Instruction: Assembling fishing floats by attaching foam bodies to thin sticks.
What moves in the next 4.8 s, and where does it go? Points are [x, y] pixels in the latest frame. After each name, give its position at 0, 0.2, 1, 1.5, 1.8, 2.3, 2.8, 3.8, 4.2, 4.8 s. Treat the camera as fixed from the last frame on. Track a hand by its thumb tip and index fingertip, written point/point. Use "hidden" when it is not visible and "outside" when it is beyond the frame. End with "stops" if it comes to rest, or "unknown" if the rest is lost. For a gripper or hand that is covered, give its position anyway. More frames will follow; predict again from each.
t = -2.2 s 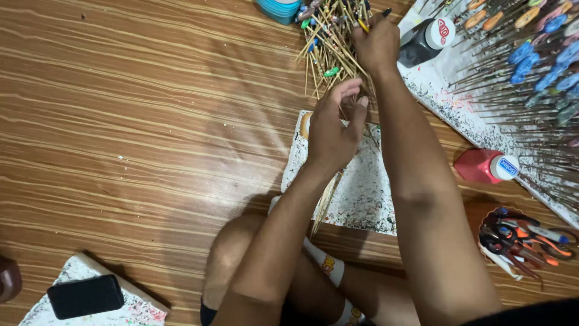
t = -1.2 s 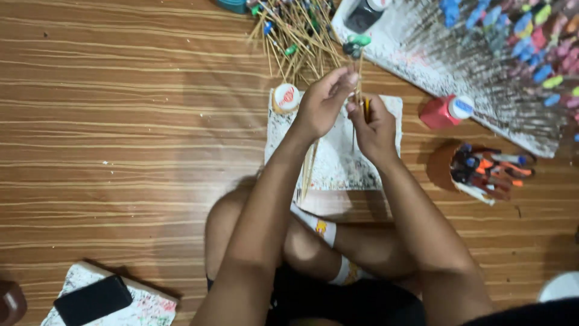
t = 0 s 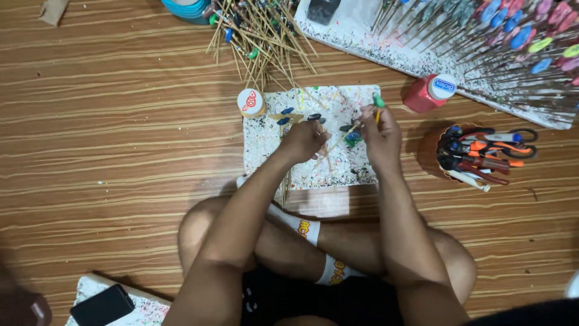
small yellow-handled tool: [377, 116] [382, 114] [364, 121] [351, 126] [354, 131] [358, 138] hidden hidden hidden hidden
thin wooden stick with pale tip: [367, 138] [368, 137] [433, 79] [425, 90] [435, 130] [413, 160] [344, 129] [406, 197] [417, 179] [360, 204]
green oval float body: [378, 101] [379, 93] [347, 120] [341, 123] [342, 126] [344, 130] [336, 123] [350, 135] [351, 132] [350, 144]
wooden stick with dark float: [333, 148] [318, 155] [332, 174] stops
left hand: [326, 137]/[325, 141] [318, 135]/[313, 139] [348, 129]/[352, 103] [349, 133]/[349, 116] [347, 133]/[353, 119] [342, 135]/[351, 118] [335, 127]/[344, 115] [348, 143]/[357, 122] [352, 143]/[358, 122] [348, 150]/[356, 137]
right hand: [370, 113]/[363, 111] [378, 110]/[366, 108] [383, 132]/[386, 117] [352, 130]/[354, 126] [361, 130]/[356, 130] [349, 142]/[352, 133] [350, 133]/[347, 135] [355, 147]/[361, 139] [355, 138]/[364, 128] [357, 138]/[356, 137]

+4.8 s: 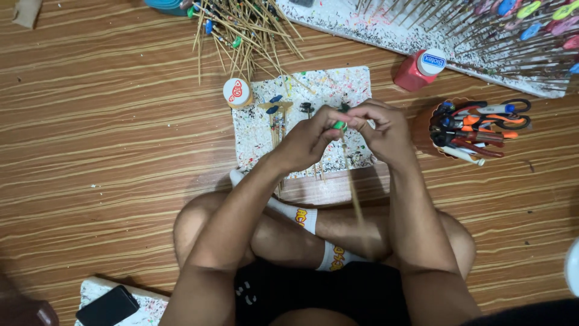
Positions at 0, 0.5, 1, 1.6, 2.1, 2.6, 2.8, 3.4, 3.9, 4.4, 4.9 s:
small yellow-handled tool: hidden [344, 122] [342, 128] [367, 124] [370, 122] [358, 121] [358, 119] [394, 100] [371, 106] [361, 115] [359, 119]
thin wooden stick with pale tip: [353, 186] [336, 121] [349, 159] [330, 118] [332, 124] [328, 127] [328, 125] [281, 146] [283, 164] hidden hidden
green oval float body: [339, 125] [330, 108] [332, 111] [339, 117] [341, 125] [338, 131] [338, 127] [379, 100] [350, 105] [337, 104] [340, 124]
left hand: [337, 132]/[345, 117] [332, 114]/[329, 105] [331, 117]/[337, 104] [332, 114]/[329, 113] [341, 134]/[344, 117] [343, 142]/[345, 121] [340, 139]/[342, 118] [285, 99]/[284, 94] [308, 106]/[309, 97] [340, 115]/[334, 107] [335, 125]/[326, 119]
right hand: [346, 119]/[346, 118] [329, 121]/[335, 97] [327, 120]/[330, 110] [334, 125]/[357, 107] [348, 128]/[345, 119] [346, 131]/[342, 126] [345, 129]/[341, 123] [383, 101]/[381, 96] [351, 108]/[352, 102] [339, 111]/[341, 103] [350, 123]/[340, 122]

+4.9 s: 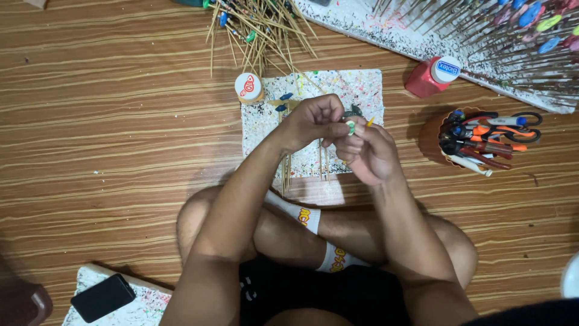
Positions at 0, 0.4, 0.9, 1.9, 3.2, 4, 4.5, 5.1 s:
small yellow-handled tool: [369, 124] [383, 120] [389, 124] [388, 128] [387, 127] [383, 119] [390, 123] [385, 125]
green oval float body: [350, 128] [356, 115] [354, 113] [360, 117] [352, 120] [355, 112] [362, 117] [361, 115]
left hand: [345, 129]/[336, 122] [346, 115]/[348, 106] [347, 117]/[351, 110] [352, 119]/[356, 114] [345, 118]/[344, 112] [345, 114]/[349, 102] [357, 123]/[363, 111] [354, 124]/[354, 112]
right hand: [360, 127]/[350, 126] [366, 113]/[359, 123] [353, 127]/[364, 121] [351, 122]/[357, 108] [357, 123]/[356, 120] [361, 116]/[358, 108] [358, 118]/[365, 109] [360, 122]/[360, 108]

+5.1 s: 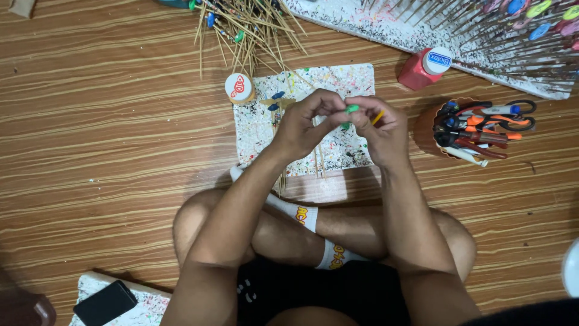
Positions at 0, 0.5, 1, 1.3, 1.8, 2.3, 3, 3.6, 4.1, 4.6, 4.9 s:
small yellow-handled tool: [377, 118] [385, 111] [384, 109] [374, 116] [380, 122] [396, 96] [357, 103] [303, 65] [309, 62] [309, 61] [311, 66]
green oval float body: [353, 109] [353, 109] [351, 107] [345, 103] [348, 107] [370, 90] [341, 109] hidden hidden hidden hidden
left hand: [345, 118]/[345, 106] [348, 121]/[348, 105] [346, 114]/[346, 101] [335, 105]/[337, 94] [339, 113]/[342, 98] [293, 70]/[294, 56] [279, 80]/[283, 63] [165, 54]/[157, 33] [202, 48]/[197, 27] [274, 96]/[254, 61] [262, 98]/[248, 73]
right hand: [352, 116]/[352, 102] [360, 106]/[360, 106] [360, 104]/[357, 104] [343, 114]/[353, 93] [350, 111]/[353, 101] [375, 98]/[376, 87] [344, 109]/[344, 103] [302, 72]/[307, 69] [310, 66]/[317, 66] [312, 68]/[315, 68] [311, 73]/[314, 75]

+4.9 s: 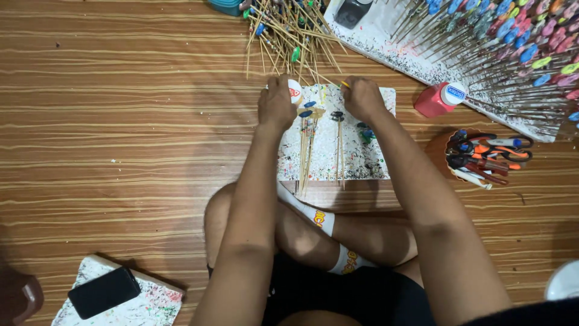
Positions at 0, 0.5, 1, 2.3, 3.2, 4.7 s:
small yellow-handled tool: [346, 84] [330, 113] [360, 126] [437, 206] [428, 174] [399, 163]
yellow paint jar with white and red lid: [291, 93] [248, 98] [248, 101] [270, 107] stops
wooden stick with green float: [296, 54] [296, 54] [296, 54] [426, 143] [442, 119] [376, 143]
left hand: [294, 105]/[286, 80] [253, 109]/[243, 82] [276, 110]/[257, 79] [400, 172]/[402, 152] [395, 148]/[398, 129] [373, 149]/[377, 135]
right hand: [345, 91]/[346, 92] [325, 121]/[320, 125] [351, 132]/[348, 135] [423, 193]/[424, 194] [419, 155]/[420, 153] [384, 154]/[386, 147]

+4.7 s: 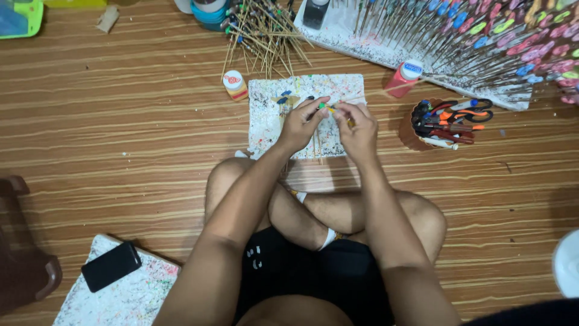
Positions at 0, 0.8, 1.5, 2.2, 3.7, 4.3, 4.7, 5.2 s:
small yellow-handled tool: [349, 120] [345, 118] [346, 122] hidden [335, 124] [334, 126] [340, 123] [348, 119]
wooden stick with green float: [329, 107] [380, 119] [345, 171] [373, 141] [331, 122] [351, 137] [331, 121] [358, 86]
left hand: [325, 110]/[328, 98] [325, 111]/[326, 97] [321, 111]/[326, 102] [328, 113]/[331, 105] [333, 116]/[331, 111] [334, 123]/[332, 115] [329, 114]/[324, 120] [332, 112]/[322, 120]
right hand: [336, 114]/[335, 106] [334, 114]/[332, 119] [331, 119]/[332, 114] [329, 117]/[331, 117] [330, 125]/[336, 108] [326, 130]/[331, 113] [327, 123]/[336, 131] [330, 124]/[344, 94]

